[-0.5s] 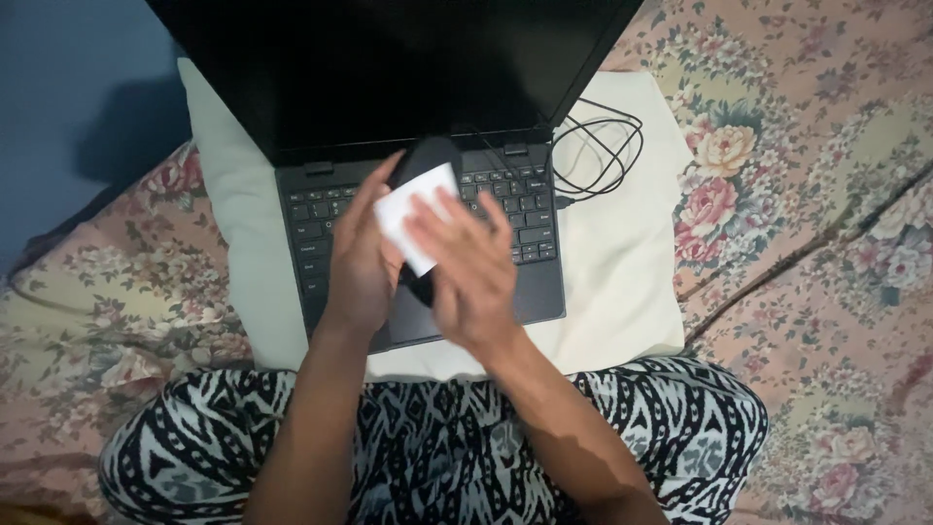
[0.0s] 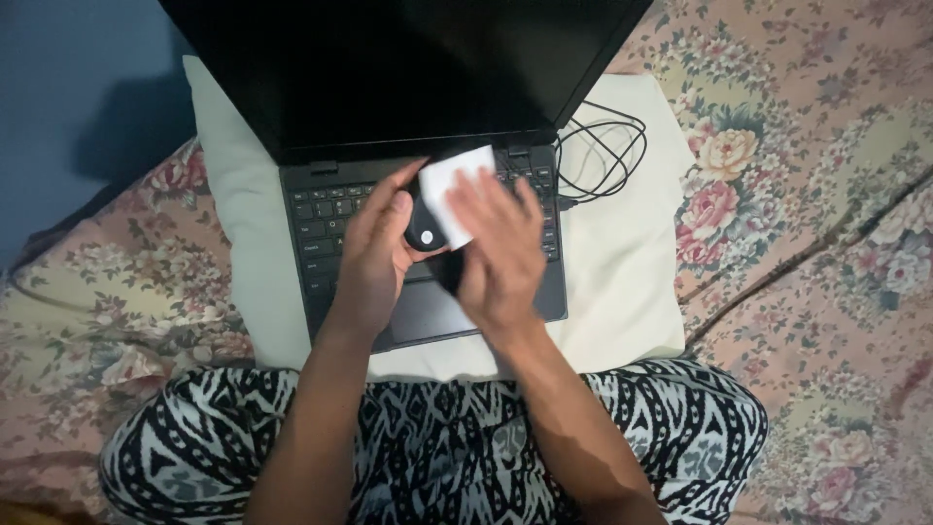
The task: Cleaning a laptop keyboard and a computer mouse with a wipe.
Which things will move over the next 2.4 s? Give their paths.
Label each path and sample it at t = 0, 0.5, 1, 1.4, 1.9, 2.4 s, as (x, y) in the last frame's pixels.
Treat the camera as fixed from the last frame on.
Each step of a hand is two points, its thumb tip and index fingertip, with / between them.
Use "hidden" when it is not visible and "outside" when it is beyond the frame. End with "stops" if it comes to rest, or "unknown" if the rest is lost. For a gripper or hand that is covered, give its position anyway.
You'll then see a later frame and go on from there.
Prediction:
white folded wipe: (458, 193) (474, 181) (463, 186) (409, 227) (410, 223) (421, 216)
left hand: (399, 194)/(431, 164) (400, 195)/(433, 169) (389, 193)/(431, 168) (379, 193)/(414, 171) stops
right hand: (478, 228)/(451, 196) (489, 213)/(466, 178) (476, 217)/(453, 187) (449, 249)/(399, 244) (437, 257)/(397, 233) (448, 245)/(409, 223)

